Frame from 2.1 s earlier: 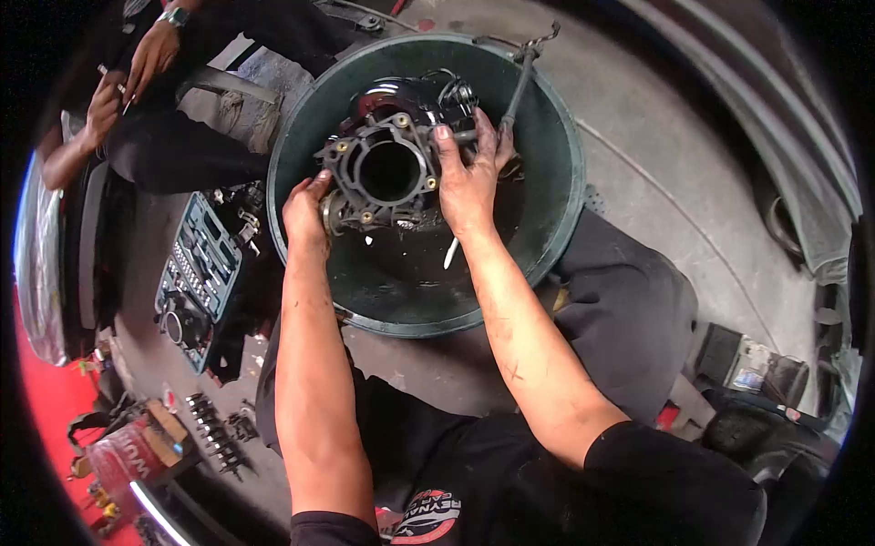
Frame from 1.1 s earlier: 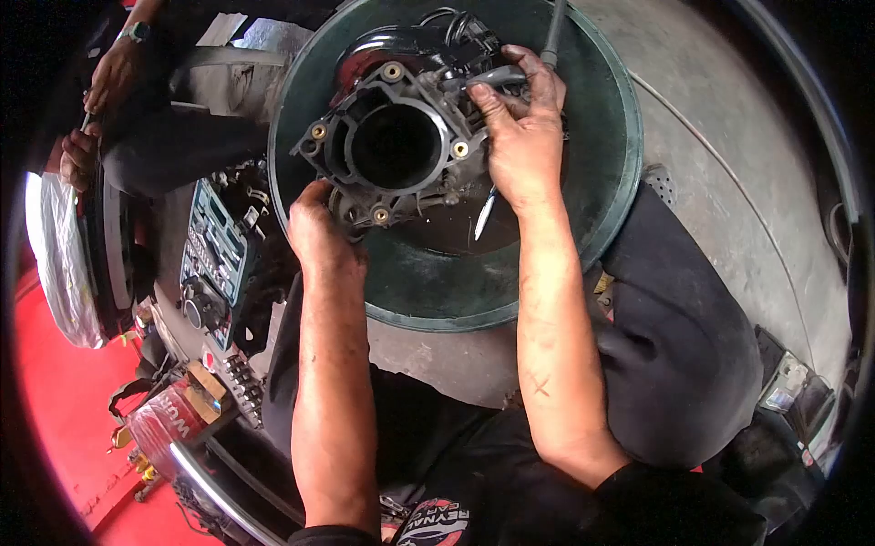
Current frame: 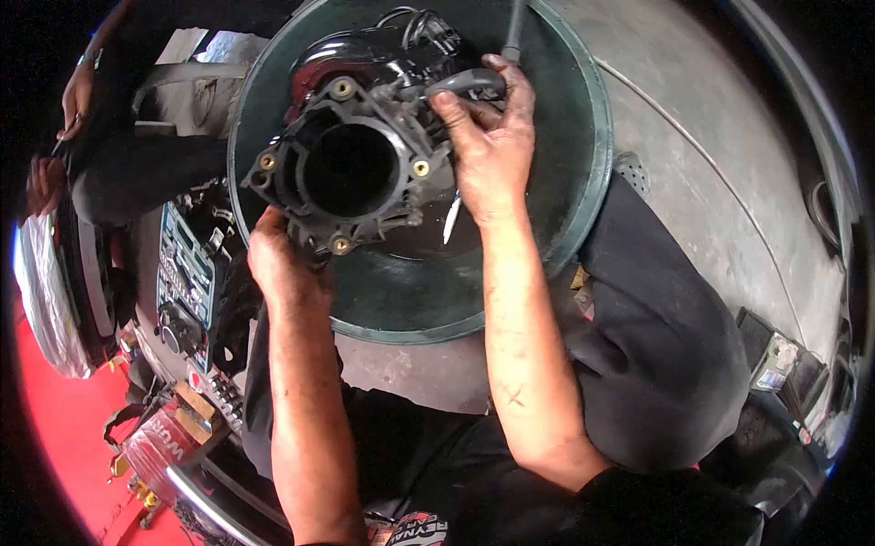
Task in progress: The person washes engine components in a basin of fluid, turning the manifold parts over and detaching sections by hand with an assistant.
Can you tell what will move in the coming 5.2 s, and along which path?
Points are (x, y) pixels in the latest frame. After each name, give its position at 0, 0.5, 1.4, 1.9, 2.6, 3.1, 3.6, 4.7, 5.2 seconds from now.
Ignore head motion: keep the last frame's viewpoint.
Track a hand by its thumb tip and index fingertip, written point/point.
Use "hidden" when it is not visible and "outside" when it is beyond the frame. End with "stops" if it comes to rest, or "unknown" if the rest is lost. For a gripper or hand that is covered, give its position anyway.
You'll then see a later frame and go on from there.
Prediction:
black intake manifold with hose: (366, 132) (360, 129) (358, 129) (366, 130) (364, 136) (374, 134) (371, 129) (382, 118) (360, 133)
left hand: (283, 200)/(302, 184) (281, 201)/(298, 184) (251, 192)/(278, 174) (246, 160)/(273, 154) (240, 151)/(269, 153) (274, 164)/(306, 157) (295, 182)/(300, 174) (313, 187)/(324, 172) (242, 214)/(268, 206)
right hand: (428, 97)/(483, 63) (451, 73)/(509, 59) (464, 59)/(476, 50) (490, 63)/(487, 62) (483, 64)/(483, 58) (509, 58)/(476, 63) (490, 50)/(453, 45) (489, 41)/(450, 36) (502, 49)/(492, 48)

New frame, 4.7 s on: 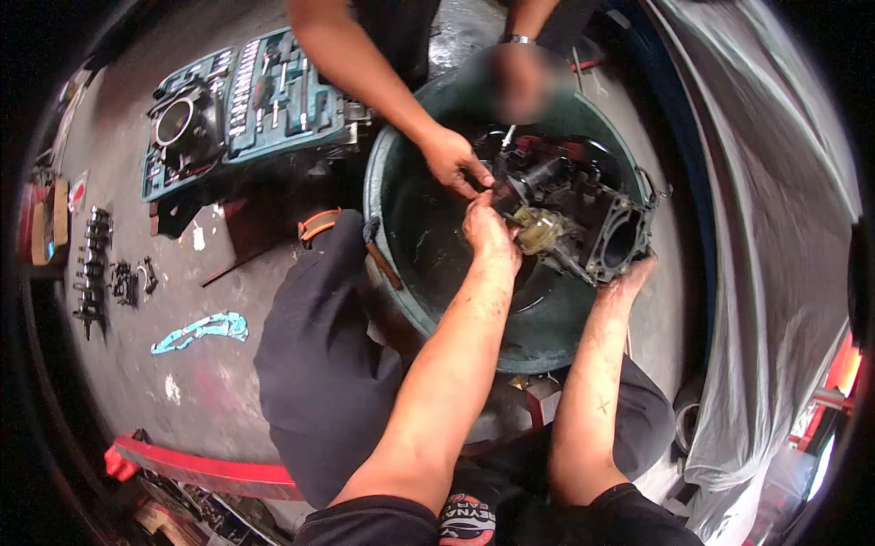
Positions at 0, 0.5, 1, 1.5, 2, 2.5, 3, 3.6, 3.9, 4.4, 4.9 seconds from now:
black intake manifold with hose: (571, 212) (583, 217) (599, 219) (601, 221) (596, 216) (590, 215) (593, 215) (595, 220) (596, 221) (592, 216) (579, 208)
left hand: (485, 187)/(493, 186) (512, 167)/(498, 176) (549, 249)/(527, 194) (543, 243)/(521, 195) (536, 247)/(526, 196) (542, 248)/(536, 193) (542, 248)/(537, 196) (540, 254)/(537, 199) (540, 253)/(538, 199) (543, 249)/(539, 196) (540, 253)/(523, 205)
right hand: (645, 240)/(628, 215) (643, 247)/(634, 237) (644, 244)/(629, 247) (649, 245)/(635, 249) (645, 245)/(632, 249) (645, 246)/(634, 244) (647, 246)/(635, 245) (637, 248)/(631, 242) (639, 252)/(634, 246) (640, 251)/(634, 244) (642, 247)/(634, 237)

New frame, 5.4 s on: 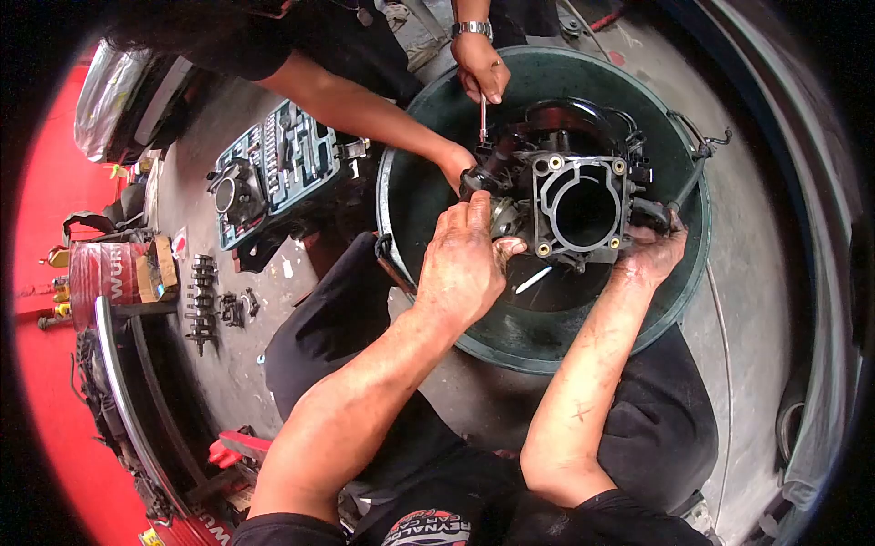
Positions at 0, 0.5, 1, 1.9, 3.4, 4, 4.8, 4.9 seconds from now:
black intake manifold with hose: (563, 186) (566, 186) (572, 178) (574, 176) (529, 178) stops
left hand: (511, 243)/(480, 195) (524, 246)/(490, 208) (502, 239)/(487, 203) (520, 246)/(500, 210) (526, 233)/(493, 209) stops
right hand: (676, 216)/(660, 204) (676, 213)/(659, 195) (675, 200)/(656, 184) (679, 203)/(660, 188) (581, 253)/(575, 122) (587, 248)/(580, 120) (588, 245)/(573, 122) (587, 244)/(572, 123)

